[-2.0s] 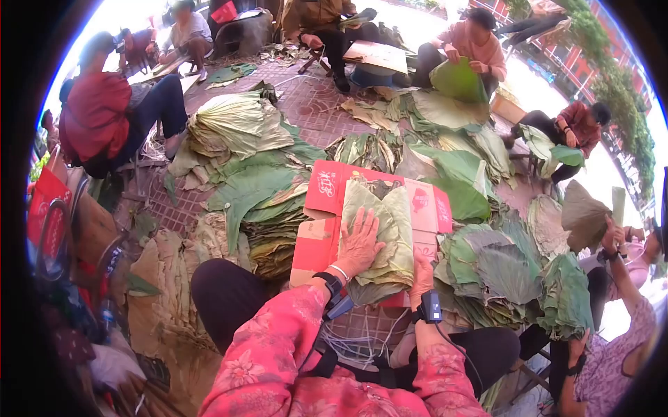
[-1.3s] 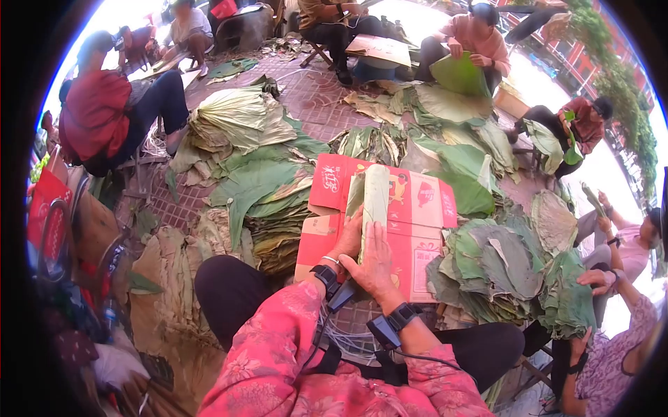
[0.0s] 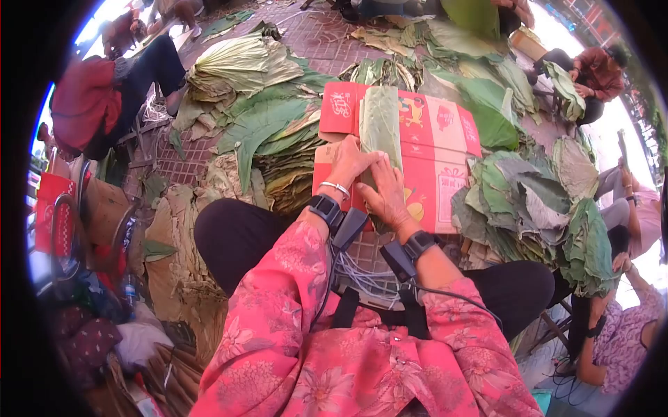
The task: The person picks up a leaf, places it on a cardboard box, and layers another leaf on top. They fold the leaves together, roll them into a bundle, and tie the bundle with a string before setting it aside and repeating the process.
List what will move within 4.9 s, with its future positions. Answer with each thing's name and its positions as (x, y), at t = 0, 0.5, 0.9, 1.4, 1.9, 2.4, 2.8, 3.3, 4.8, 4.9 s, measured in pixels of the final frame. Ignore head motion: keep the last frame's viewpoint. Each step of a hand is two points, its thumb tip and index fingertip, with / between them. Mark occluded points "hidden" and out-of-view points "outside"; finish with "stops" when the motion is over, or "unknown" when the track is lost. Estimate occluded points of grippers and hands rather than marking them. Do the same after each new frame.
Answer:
pale green folded leaf bundle: (380, 141) (380, 160) (360, 125) (341, 105) (358, 110) (406, 150) (396, 142) (399, 163) (408, 172) (411, 173)
white string: hidden hidden hidden hidden (404, 214) (438, 194) (443, 171) (387, 157) (399, 165) (404, 168)
left hand: (378, 156)/(358, 147) (380, 164)/(369, 165) (357, 125)/(357, 120) (332, 101)/(334, 94) (332, 94)/(345, 94) (385, 144)/(407, 152) (387, 150)/(391, 147) (396, 179)/(392, 168) (411, 178)/(415, 178) (411, 176)/(416, 174)
right hand: (358, 187)/(371, 158) (394, 176)/(387, 167) (353, 266)/(352, 260) (336, 260)/(339, 258) (405, 224)/(404, 229) (445, 203)/(442, 207) (475, 179)/(471, 178) (396, 159)/(392, 157) (418, 174)/(415, 175) (418, 181)/(416, 179)

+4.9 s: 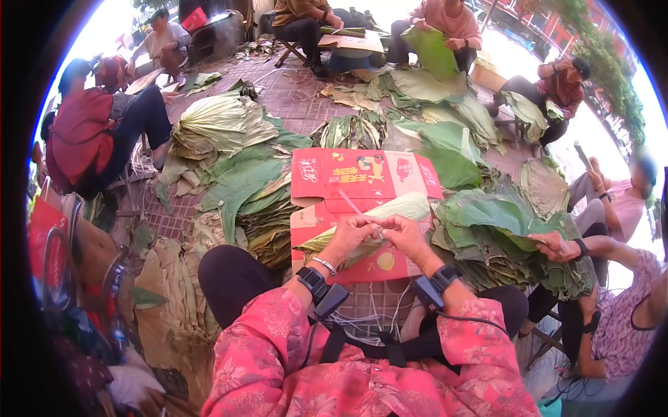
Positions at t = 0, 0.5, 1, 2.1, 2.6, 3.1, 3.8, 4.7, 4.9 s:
white string: (369, 220) (377, 219) (377, 226) (388, 237) (385, 238) (381, 231) (384, 229) (386, 236) (386, 238)
left hand: (376, 226)/(380, 224) (373, 229)/(374, 216) (377, 236)/(378, 218) (381, 237)/(379, 238) (387, 244)/(385, 237) (389, 244)/(382, 241) (387, 235)/(384, 234) (384, 240)/(386, 235) (388, 242)/(389, 233)
right hand: (383, 230)/(381, 228) (389, 231)/(386, 228) (386, 230)/(383, 230) (393, 239)/(399, 241) (398, 243)/(400, 243) (394, 232)/(388, 219) (388, 240)/(388, 239) stops

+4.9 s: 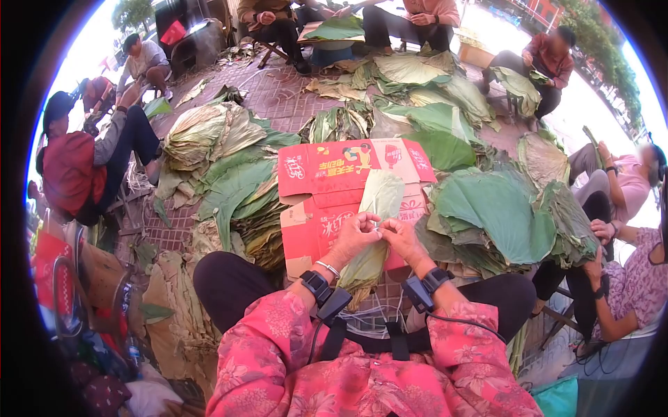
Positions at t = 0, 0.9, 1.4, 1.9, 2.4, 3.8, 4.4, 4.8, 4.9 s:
pale green folded leaf bundle: (374, 223) (373, 233) (373, 219) (558, 244) (495, 342) hidden hidden hidden hidden
white string: (377, 228) (377, 235) (376, 232) (559, 262) (490, 349) hidden hidden hidden hidden
large green lotus leaf: (493, 212) (493, 212) (493, 212) (493, 212) (493, 212) (457, 236) (347, 125) (348, 192) (350, 193)
left hand: (379, 232)/(380, 223) (357, 235)/(355, 225) (368, 218)/(369, 210) (375, 222)/(379, 214) (369, 231)/(372, 226) (392, 218)/(397, 212) (291, 157)/(300, 150) (275, 220)/(281, 220) (278, 217)/(283, 215)
right hand: (380, 231)/(380, 233) (390, 240)/(394, 238) (387, 235)/(395, 222) (556, 285)/(559, 264) (490, 362)/(500, 353) (502, 198)/(498, 193) (408, 177)/(403, 166) (370, 250)/(364, 237) (370, 253)/(364, 238)

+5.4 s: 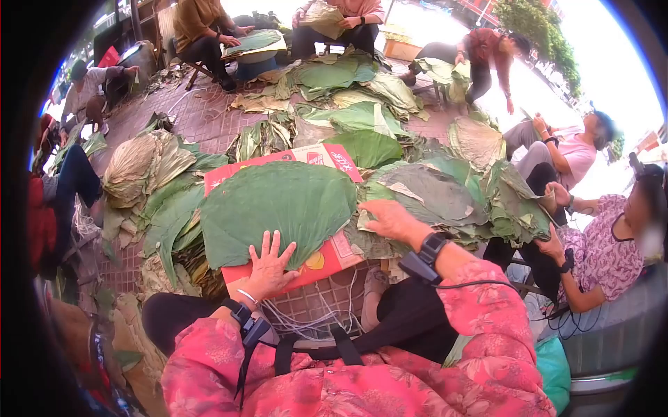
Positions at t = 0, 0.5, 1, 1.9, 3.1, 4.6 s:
large green lotus leaf: (276, 211) (281, 213) (256, 215) (261, 186) (280, 180) (216, 236)
small brown dried leaf: (430, 192) (430, 189) (344, 229) (263, 225) (279, 222) hidden
grey-green dried lotus leaf: hidden hidden hidden (425, 200) (430, 176) (287, 213)
right hand: (370, 226)/(365, 208) (443, 210)/(444, 206) (374, 195)/(370, 194) (308, 254)/(305, 248) (460, 181)/(459, 178) (309, 249)/(302, 238)

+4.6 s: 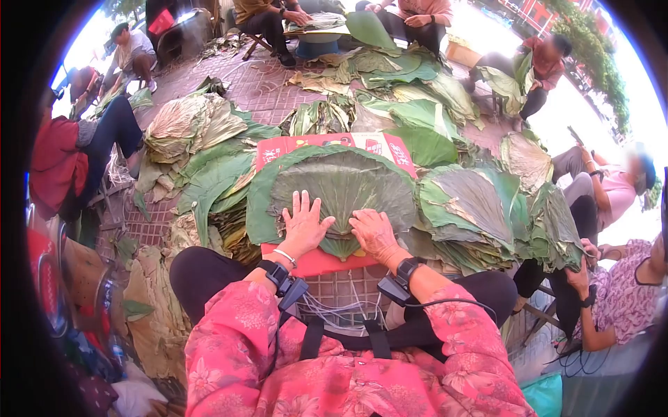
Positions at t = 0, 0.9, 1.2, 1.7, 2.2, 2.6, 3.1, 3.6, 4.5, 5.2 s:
large green lotus leaf: (263, 204) (266, 197) (267, 194) (260, 206) (260, 205) (260, 203) (260, 202) (255, 218) (261, 225) (266, 220)
green leaf with brown center: (468, 203) (477, 203) (474, 202) (473, 201) (476, 201) (476, 199) (480, 164) (329, 188) (335, 198) (343, 192)
right hand: (357, 234)/(352, 222) (513, 245)/(511, 235) (503, 243)/(503, 233) (504, 236)/(501, 231) (507, 249)/(504, 237) (511, 243)/(507, 236) (508, 158)/(507, 155) (343, 247)/(341, 243) (397, 219)/(411, 218) (395, 208)/(398, 208)

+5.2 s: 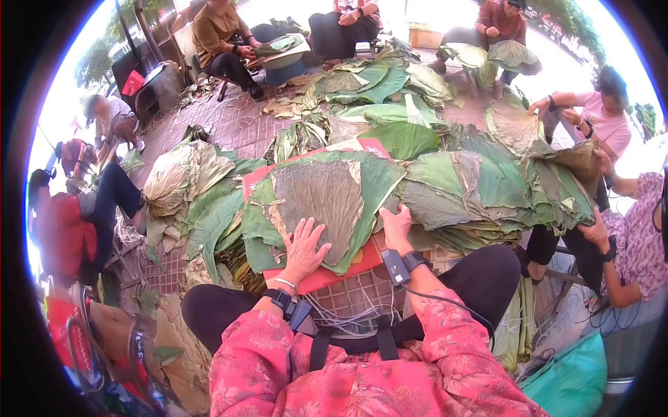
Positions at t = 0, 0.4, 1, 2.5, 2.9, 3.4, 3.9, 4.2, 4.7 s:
large green lotus leaf: (259, 248) (259, 249) (259, 245) (255, 239) (260, 241) (298, 198) (300, 197) stops
green leaf with brown center: (322, 206) (317, 206) (314, 202) (288, 221) (287, 223) hidden hidden hidden hidden
left hand: (328, 248)/(322, 226) (328, 248)/(321, 227) (339, 234)/(333, 214) (263, 230)/(244, 224) (255, 247)/(255, 249) (321, 222)/(317, 216) (325, 225)/(323, 218) (332, 233)/(330, 225) (303, 227)/(293, 217)
right hand: (380, 209)/(384, 208) (387, 193)/(376, 186) (385, 186)/(378, 182) (305, 222)/(305, 201) unknown

